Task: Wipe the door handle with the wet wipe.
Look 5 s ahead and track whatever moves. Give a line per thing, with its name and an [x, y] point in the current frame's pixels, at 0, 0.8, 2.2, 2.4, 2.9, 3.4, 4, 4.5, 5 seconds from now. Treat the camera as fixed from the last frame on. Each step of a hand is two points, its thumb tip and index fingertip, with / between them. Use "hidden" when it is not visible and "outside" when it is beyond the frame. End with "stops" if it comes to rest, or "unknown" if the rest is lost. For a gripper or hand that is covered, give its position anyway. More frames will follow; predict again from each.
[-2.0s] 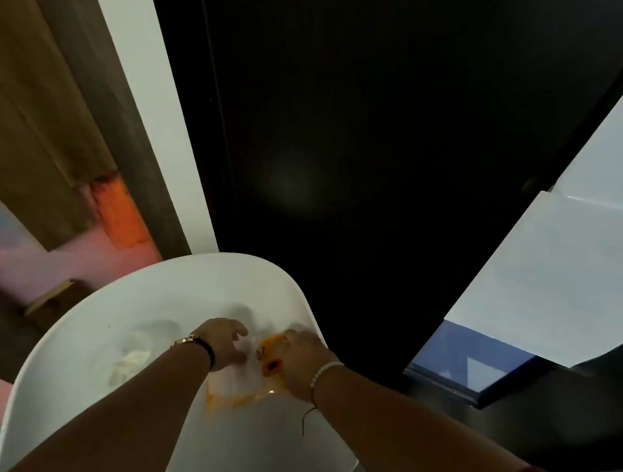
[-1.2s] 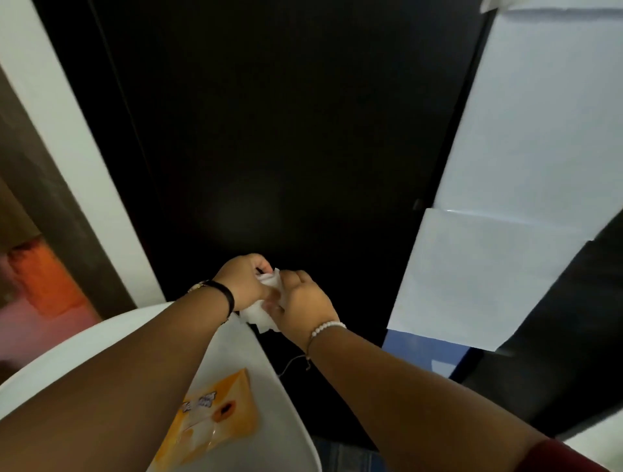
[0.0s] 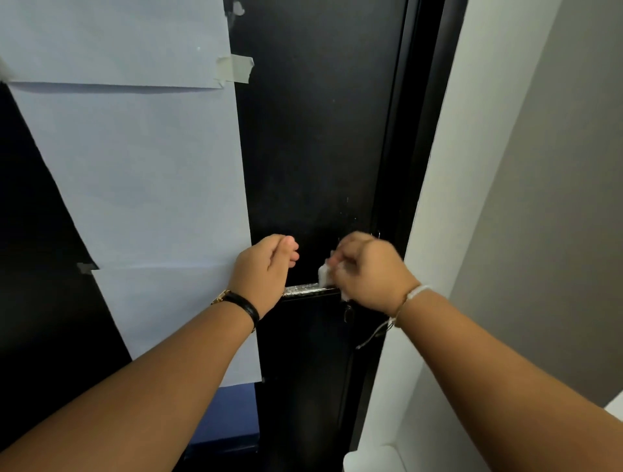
white wet wipe: [327, 276] [295, 291] [295, 291] [272, 293] [282, 293] [291, 292] [321, 291] [330, 287] [334, 284]
left hand: [286, 236]/[298, 243] [274, 253]/[287, 266] [270, 248]/[281, 215] [271, 248]/[282, 215] [271, 249]/[282, 217] [265, 244]/[279, 228] [302, 255]/[314, 251] [303, 260]/[316, 256] [300, 262]/[315, 256]
right hand: [336, 265]/[329, 267] [299, 295]/[298, 285] [303, 311]/[295, 293] [284, 294]/[277, 283] [278, 299]/[266, 296] [302, 288]/[300, 272] [335, 296]/[329, 276] [353, 297]/[338, 272] [337, 291]/[335, 286]

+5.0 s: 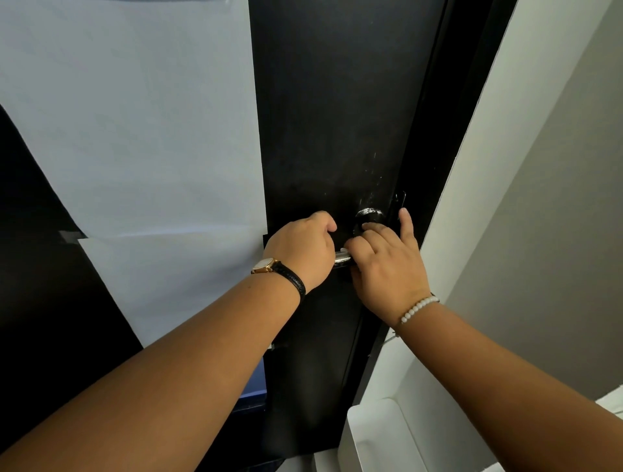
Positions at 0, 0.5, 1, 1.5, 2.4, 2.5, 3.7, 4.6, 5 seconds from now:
white wet wipe: [357, 251] [362, 247] [378, 265] [370, 249] [367, 251] [364, 249] hidden [367, 235] [367, 235]
right hand: [358, 258]/[355, 252] [370, 266]/[369, 235] [378, 249]/[387, 231] [364, 223]/[371, 233] [366, 246]/[367, 231] [364, 243]/[365, 222] [367, 220]/[365, 223] [360, 223]/[375, 229] [380, 227]/[372, 231]

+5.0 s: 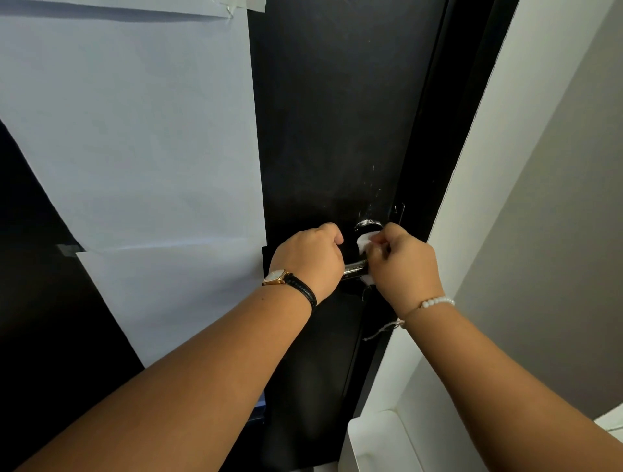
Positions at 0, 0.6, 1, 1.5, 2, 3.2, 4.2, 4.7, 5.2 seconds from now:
white wet wipe: [366, 247] [378, 247] [371, 218] [346, 228] [369, 221] [348, 232] [386, 239] [378, 277] [385, 253]
left hand: [327, 238]/[340, 234] [327, 236]/[341, 233] [327, 238]/[342, 224] [322, 241]/[338, 218] [322, 242]/[338, 218] [322, 243]/[335, 210] [321, 245]/[337, 210] [321, 217]/[335, 210] [298, 259]/[322, 263]
right hand: [379, 239]/[372, 243] [374, 242]/[370, 244] [384, 219]/[382, 209] [347, 241]/[347, 239] [370, 225]/[371, 211] [355, 236]/[349, 229] [384, 242]/[379, 242] [379, 238]/[375, 249] [379, 226]/[376, 247]

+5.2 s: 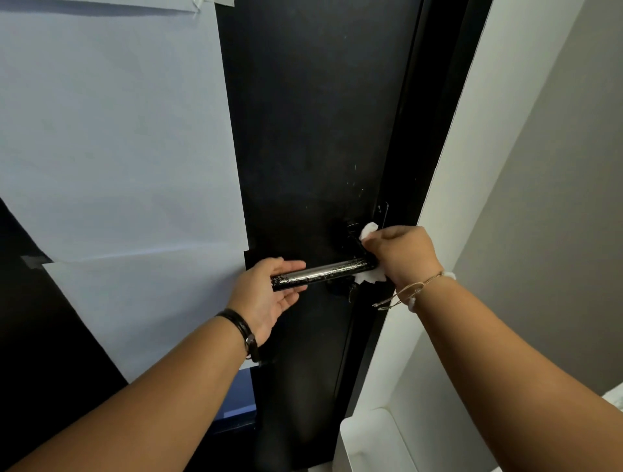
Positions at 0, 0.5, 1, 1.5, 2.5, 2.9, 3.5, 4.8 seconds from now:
white wet wipe: [370, 253] [350, 285] [345, 287] [348, 284] [348, 246] [376, 224] [364, 227] [393, 253]
left hand: [282, 262]/[307, 266] [304, 276]/[318, 276] [316, 258]/[329, 276] [337, 250]/[336, 253] [338, 222]/[346, 219] [373, 212]/[366, 217] [321, 228]/[341, 217] [386, 247]/[378, 250]
right hand: [363, 226]/[361, 247] [362, 236]/[354, 252] [347, 246]/[350, 264] [349, 244]/[362, 263] [358, 235]/[357, 240] [368, 227]/[383, 210] [378, 227]/[372, 222] [416, 244]/[406, 245]

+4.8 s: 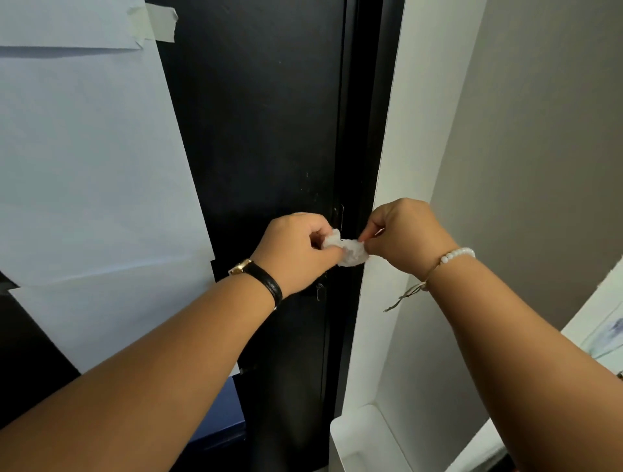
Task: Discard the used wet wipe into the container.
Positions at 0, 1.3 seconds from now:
white wet wipe: [347, 249] [376, 407]
left hand: [339, 244]/[332, 248] [366, 402]/[375, 387]
right hand: [367, 240]/[359, 241] [385, 417]/[384, 414]

